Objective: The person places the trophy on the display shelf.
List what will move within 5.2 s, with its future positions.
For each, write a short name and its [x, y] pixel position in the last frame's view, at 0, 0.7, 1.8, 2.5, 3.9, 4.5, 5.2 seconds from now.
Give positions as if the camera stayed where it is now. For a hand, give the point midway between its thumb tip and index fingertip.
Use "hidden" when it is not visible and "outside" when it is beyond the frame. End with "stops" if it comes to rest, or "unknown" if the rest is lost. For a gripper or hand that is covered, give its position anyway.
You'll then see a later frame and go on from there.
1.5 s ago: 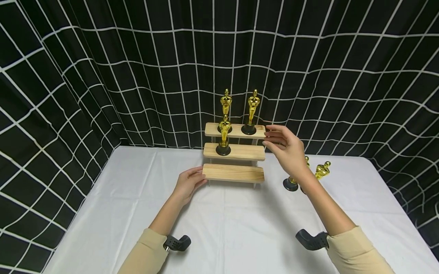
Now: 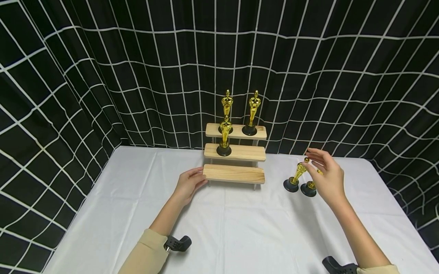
gold statuette trophy with black base: [298, 175] [297, 175] [296, 173] [293, 162] [281, 145] [272, 140] [260, 138]
right hand: [307, 154] [304, 160] [304, 157] [302, 146] [290, 129] [281, 125] [270, 122]

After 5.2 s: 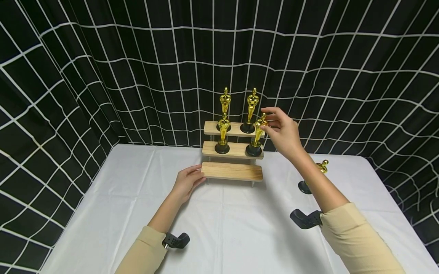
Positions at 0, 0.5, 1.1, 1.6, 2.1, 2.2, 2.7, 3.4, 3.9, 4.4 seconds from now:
gold statuette trophy with black base: [258, 136] [250, 135] stops
right hand: [268, 120] [260, 120] [257, 121] [263, 123] [274, 129] [276, 131] [292, 138] [315, 145] [324, 151] [322, 159]

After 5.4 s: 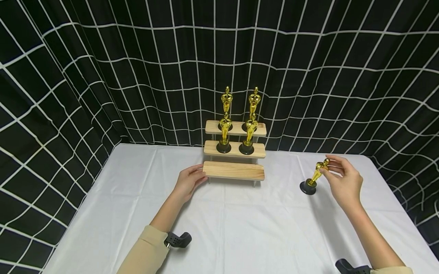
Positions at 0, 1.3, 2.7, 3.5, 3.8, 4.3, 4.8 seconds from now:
gold statuette trophy with black base: [316, 177] [298, 171] [272, 160] [255, 157] [249, 156] [235, 154] [225, 156]
right hand: [323, 160] [307, 153] [282, 144] [265, 141] [259, 141] [246, 140] [235, 141]

